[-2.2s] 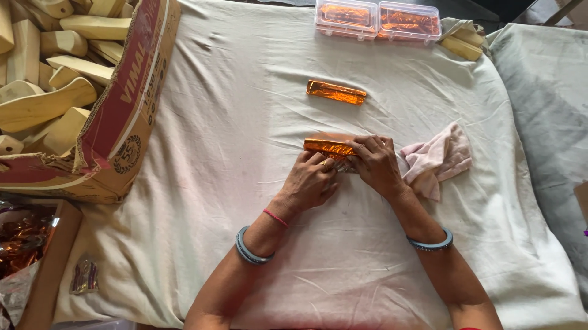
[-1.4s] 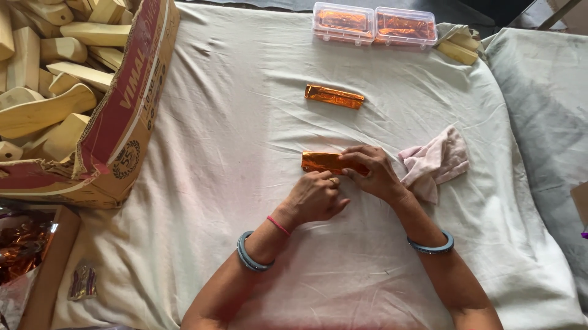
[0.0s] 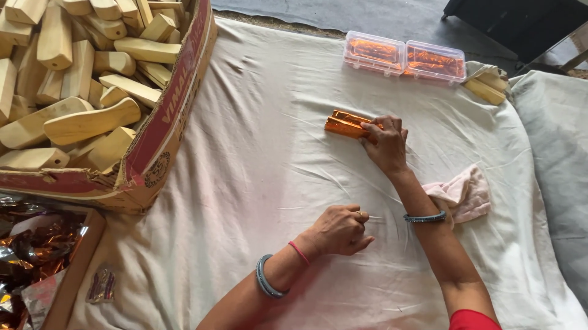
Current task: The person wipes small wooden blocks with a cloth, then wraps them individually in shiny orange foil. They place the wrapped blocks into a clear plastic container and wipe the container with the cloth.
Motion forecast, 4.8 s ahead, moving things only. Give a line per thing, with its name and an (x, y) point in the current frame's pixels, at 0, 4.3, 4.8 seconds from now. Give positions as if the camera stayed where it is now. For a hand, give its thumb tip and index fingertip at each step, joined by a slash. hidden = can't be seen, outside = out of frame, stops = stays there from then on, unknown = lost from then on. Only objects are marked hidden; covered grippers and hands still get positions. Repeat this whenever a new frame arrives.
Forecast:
left hand: (371, 240)/(348, 240) outside outside

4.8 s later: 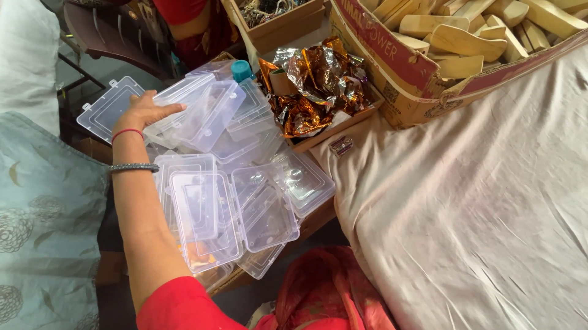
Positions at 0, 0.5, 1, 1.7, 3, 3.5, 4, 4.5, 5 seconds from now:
clear plastic hinged container: (187, 101) (179, 38) (350, 124) outside outside outside outside outside outside
left hand: (184, 108)/(153, 93) (186, 57)/(141, 28) unknown

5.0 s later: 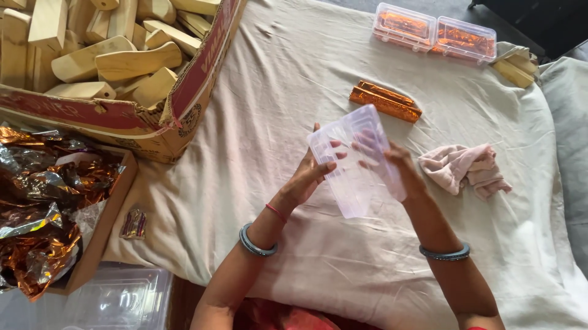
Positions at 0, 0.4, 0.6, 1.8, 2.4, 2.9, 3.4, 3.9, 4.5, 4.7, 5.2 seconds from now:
pale pink cloth: (463, 169) (463, 169) (463, 169) (459, 165) (452, 138) (340, 122) (380, 132) (376, 153) (348, 165) (330, 187) (357, 162)
clear plastic hinged container: (355, 160) (322, 143) (325, 149) (357, 149) (357, 151) (363, 149) (353, 152) (349, 153) (363, 134) (355, 130) (363, 144)
left hand: (334, 164)/(316, 127) (313, 141)/(283, 120) (317, 146)/(286, 123) (320, 125)/(334, 128) (320, 125)/(335, 127) (320, 130)/(333, 122) (315, 125)/(327, 112) (327, 133)/(327, 130) (340, 138)/(339, 140) (332, 132)/(331, 135) (342, 151)/(345, 140)
right hand: (381, 158)/(367, 133) (372, 183)/(376, 142) (363, 173)/(366, 139) (469, 143)/(500, 131) (432, 142)/(451, 135) (330, 133)/(341, 113) (379, 146)/(385, 126) (369, 164)/(377, 149) (334, 168)/(338, 156) (330, 186)/(322, 176) (353, 163)/(361, 156)

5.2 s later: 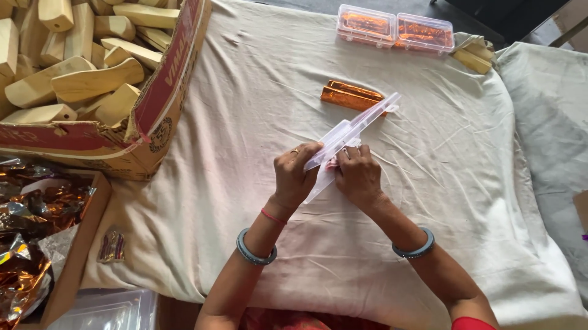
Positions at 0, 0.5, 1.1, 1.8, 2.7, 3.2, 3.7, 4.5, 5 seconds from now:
pale pink cloth: (334, 165) (327, 162) (334, 148) (342, 171) (383, 150) (388, 162) (337, 183) (385, 165) (323, 210)
clear plastic hinged container: (338, 147) (325, 138) (332, 142) (281, 122) (302, 142) (334, 158) (347, 186) (291, 132) (287, 128)
left hand: (319, 155)/(321, 144) (304, 143)/(306, 143) (311, 146)/(312, 143) (259, 130)/(266, 125) (264, 132)/(275, 136) (300, 138)/(311, 147) (322, 150)/(335, 158) (252, 132)/(267, 137) (250, 134)/(264, 133)
right hand: (333, 166)/(340, 159) (326, 164)/(324, 161) (329, 150)/(335, 140) (331, 176)/(334, 166) (381, 157)/(384, 144) (403, 151)/(383, 141) (352, 174)/(328, 178) (390, 158)/(384, 158) (323, 202)/(323, 192)

